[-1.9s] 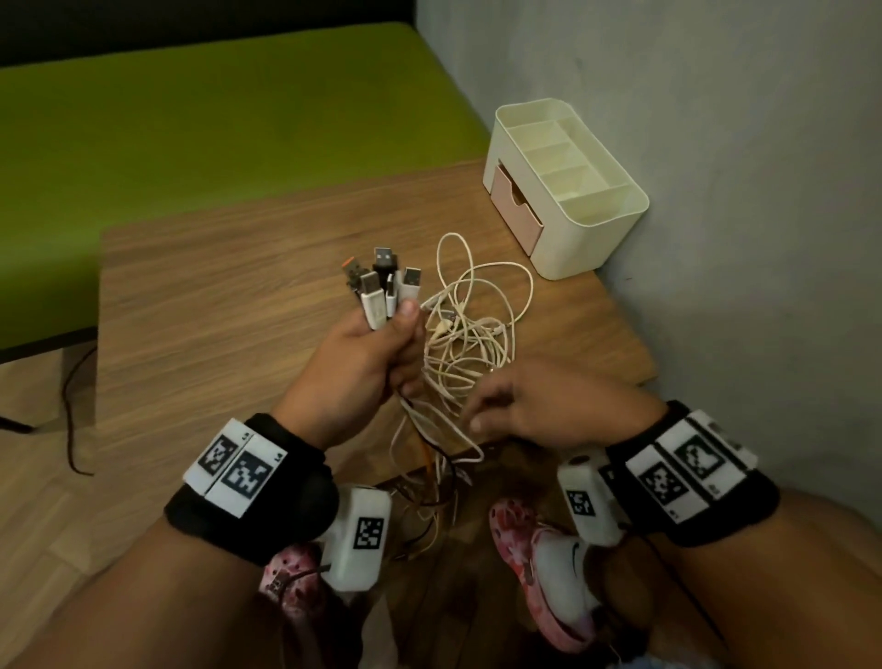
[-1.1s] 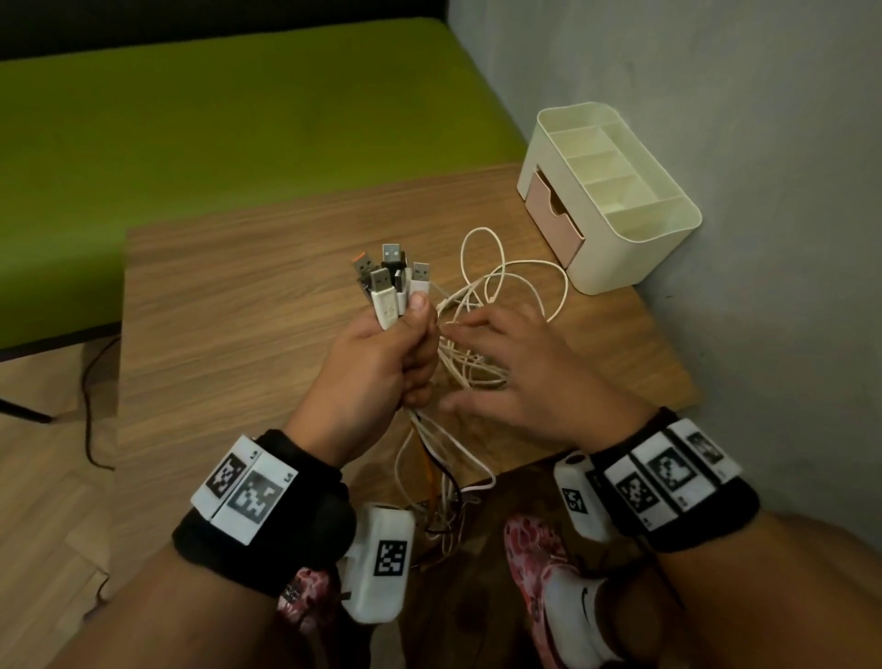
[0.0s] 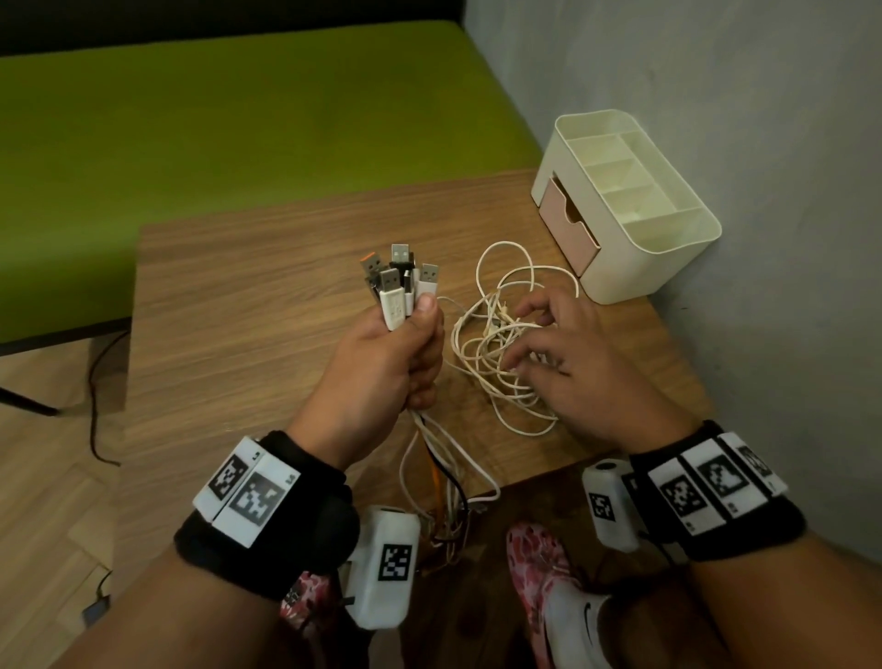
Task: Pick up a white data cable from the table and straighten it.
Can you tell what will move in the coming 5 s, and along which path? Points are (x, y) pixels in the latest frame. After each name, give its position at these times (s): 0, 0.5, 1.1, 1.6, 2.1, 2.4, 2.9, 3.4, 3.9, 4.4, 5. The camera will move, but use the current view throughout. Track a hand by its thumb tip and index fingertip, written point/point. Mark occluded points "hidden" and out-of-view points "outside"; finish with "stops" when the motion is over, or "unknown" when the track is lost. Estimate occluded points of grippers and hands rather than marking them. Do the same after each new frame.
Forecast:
bundle of USB cables: (400, 290) (404, 292) (411, 295) (409, 295) (413, 292) (411, 298) (357, 275) (441, 313) (387, 285) (399, 305) (402, 292)
tangle of white data cables: (507, 338) (504, 328) (513, 321) (515, 324) (510, 307) (508, 310) (500, 320) (510, 328) (502, 319) stops
left hand: (433, 295)/(431, 336) (435, 301)/(425, 341) (437, 305)/(428, 336) (437, 303)/(431, 334) (438, 288)/(471, 326) (457, 304)/(442, 336) (368, 254)/(393, 324) (489, 331)/(495, 359) (444, 303)/(450, 328) (432, 317)/(432, 315) (458, 315)/(448, 342)
right hand: (516, 368)/(505, 374) (497, 370)/(496, 364) (516, 342)/(514, 324) (556, 298)/(553, 296) (468, 373)/(461, 364) (463, 382)/(453, 376) (492, 384)/(485, 373) (511, 322)/(502, 311) (511, 361)/(516, 349) (512, 343)/(501, 349) (492, 344)/(497, 372)

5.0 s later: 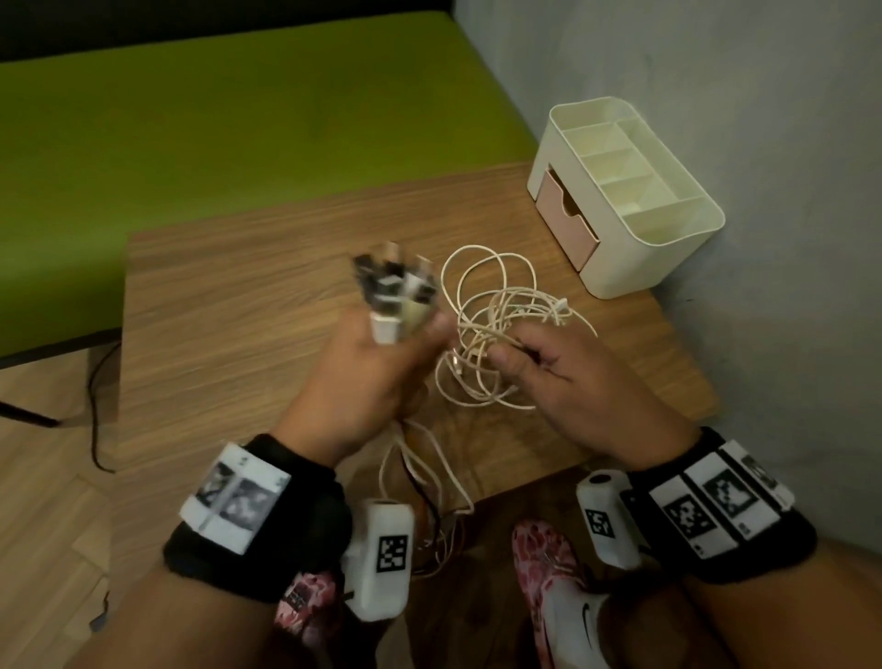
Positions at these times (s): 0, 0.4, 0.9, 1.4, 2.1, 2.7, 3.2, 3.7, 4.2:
bundle of USB cables: (393, 297) (415, 319) (380, 291) (413, 315) (352, 282) (394, 303) (449, 327) (359, 286) (364, 285)
tangle of white data cables: (496, 324) (506, 338) (483, 338) (496, 357) (485, 358) (498, 359) (483, 374) (479, 347) (497, 339)
left hand: (452, 318)/(443, 347) (445, 340)/(454, 327) (437, 317)/(440, 334) (437, 343)/(452, 334) (407, 296)/(425, 317) (418, 317)/(438, 308) (471, 348)/(469, 352) (421, 299)/(433, 323) (416, 296)/(426, 325)
right hand: (488, 347)/(496, 374) (503, 344)/(510, 374) (496, 348)/(501, 348) (509, 332)/(503, 342) (491, 344)/(495, 337) (509, 343)/(505, 344) (482, 343)/(472, 335) (473, 384)/(499, 283) (545, 319)/(557, 214)

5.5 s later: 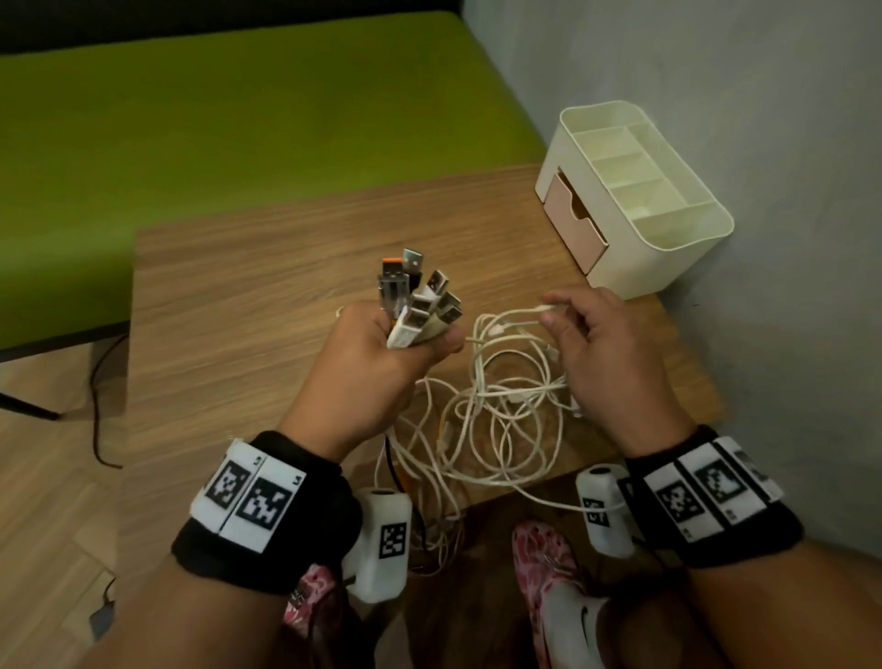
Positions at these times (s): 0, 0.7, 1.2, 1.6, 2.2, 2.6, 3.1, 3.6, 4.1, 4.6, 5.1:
bundle of USB cables: (413, 306) (390, 289) (375, 284) (349, 278) (407, 304) (394, 299) (428, 312) (364, 283) (345, 294) (332, 302) (402, 296)
tangle of white data cables: (510, 393) (485, 390) (515, 338) (534, 309) (522, 322) (520, 308) (562, 308) (565, 298) (509, 310) (492, 311) (486, 320)
left hand: (459, 331)/(444, 354) (433, 305)/(437, 327) (419, 294)/(426, 316) (410, 288)/(425, 309) (453, 341)/(456, 369) (443, 322)/(444, 352) (443, 330)/(435, 353) (407, 299)/(403, 337) (378, 310)/(382, 340) (369, 295)/(379, 282) (430, 314)/(418, 346)
right hand: (548, 309)/(541, 292) (475, 371)/(485, 322) (529, 328)/(548, 327) (502, 358)/(494, 345) (511, 345)/(508, 283) (481, 351)/(477, 349) (485, 349)/(479, 342) (506, 340)/(512, 343) (513, 295)/(516, 286) (542, 315)/(536, 324) (507, 320)/(501, 306)

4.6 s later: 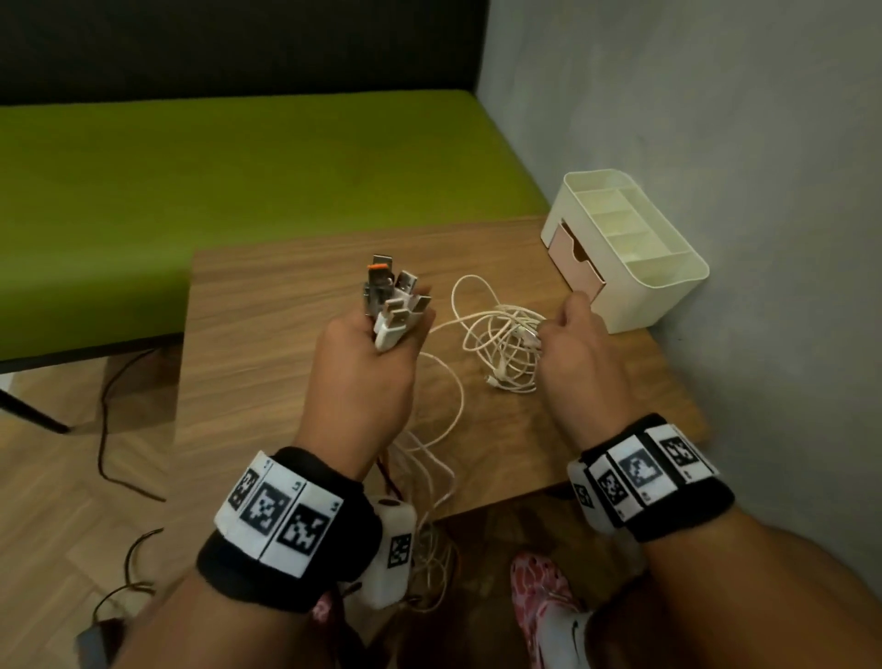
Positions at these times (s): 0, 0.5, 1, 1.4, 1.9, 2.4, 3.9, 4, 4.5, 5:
bundle of USB cables: (393, 306) (441, 309) (421, 301) (499, 371) (454, 351) (456, 327) (410, 309) (412, 309) (414, 304) (412, 298)
tangle of white data cables: (503, 338) (499, 344) (503, 346) (533, 359) (528, 366) (528, 366) (502, 349) (498, 347) (503, 342) (492, 377)
left hand: (424, 302)/(430, 293) (464, 326)/(453, 351) (447, 317)/(453, 341) (540, 396)/(542, 429) (506, 350)/(514, 400) (498, 325)/(488, 373) (441, 300)/(433, 340) (443, 301)/(436, 339) (449, 292)/(445, 335) (448, 288)/(459, 330)
right hand: (552, 336)/(546, 344) (524, 337)/(519, 326) (561, 346)/(565, 349) (564, 488)/(561, 399) (627, 513)/(619, 471) (507, 529)/(518, 555) (535, 354)/(540, 355) (528, 355)/(537, 358) (555, 300)/(559, 301) (523, 345)/(522, 336)

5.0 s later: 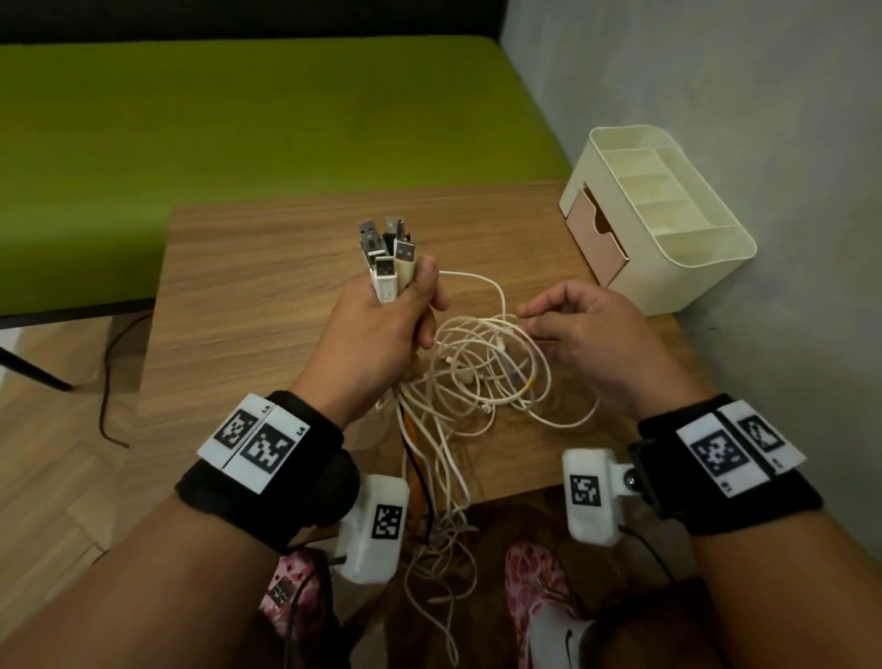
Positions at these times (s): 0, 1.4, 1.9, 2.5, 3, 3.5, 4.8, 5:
bundle of USB cables: (389, 265) (391, 269) (407, 274) (436, 282) (351, 255) (392, 262) (427, 284) (448, 313)
tangle of white data cables: (487, 361) (489, 351) (486, 356) (470, 383) (508, 327) (494, 358) (503, 378) (500, 378)
left hand: (431, 255)/(445, 306) (431, 268)/(433, 315) (448, 271)/(437, 316) (491, 304)/(479, 320) (377, 234)/(411, 278) (455, 293)/(416, 295) (454, 300)/(468, 318) (464, 336)/(466, 356)
right hand: (525, 326)/(523, 316) (534, 291)/(521, 284) (478, 314)/(495, 286) (455, 339)/(472, 309) (436, 362)/(443, 385) (497, 311)/(515, 330) (484, 330)/(482, 338) (487, 324)/(486, 328)

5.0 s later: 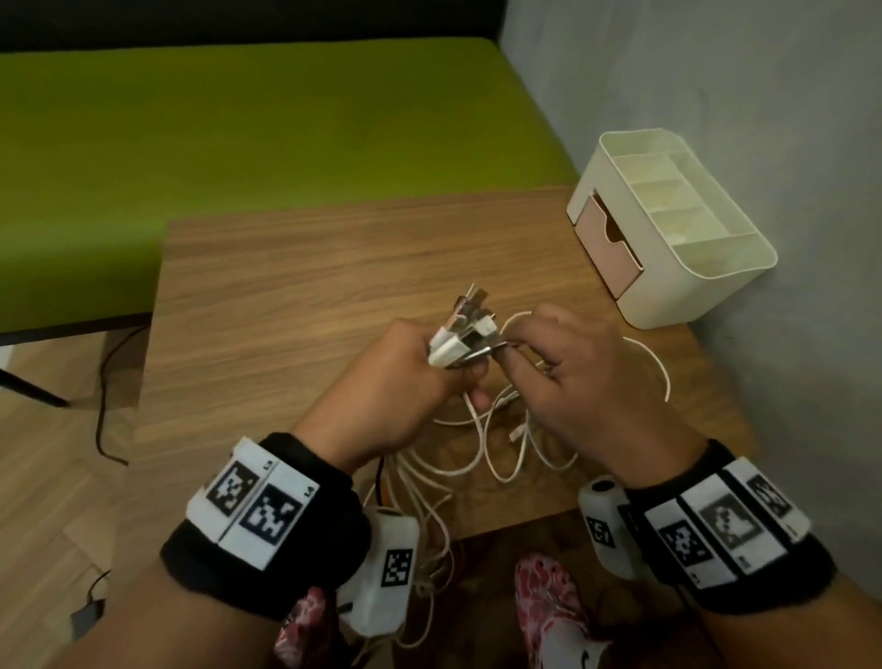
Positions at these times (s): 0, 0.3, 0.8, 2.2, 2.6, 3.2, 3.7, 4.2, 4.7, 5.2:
bundle of USB cables: (462, 334) (361, 262) (471, 332) (458, 318) (379, 274) (435, 309) (322, 245) (427, 300) (410, 318) (457, 321)
tangle of white data cables: (518, 403) (533, 377) (502, 395) (498, 389) (536, 344) (515, 403) (530, 288) (536, 318) (547, 319) (542, 310)
left hand: (479, 359)/(482, 380) (405, 283)/(419, 300) (464, 350)/(467, 375) (445, 347)/(455, 368) (415, 294)/(416, 327) (436, 332)/(431, 360) (385, 261)/(381, 296) (462, 333)/(455, 358) (409, 346)/(392, 370) (467, 351)/(459, 374)
right hand: (503, 346)/(501, 349) (524, 321)/(522, 338) (492, 351)/(479, 353) (490, 329)/(474, 328) (542, 321)/(535, 330) (494, 339)/(483, 333) (531, 341)/(532, 319) (473, 349)/(466, 356) (497, 350)/(495, 363) (471, 351)/(488, 371)

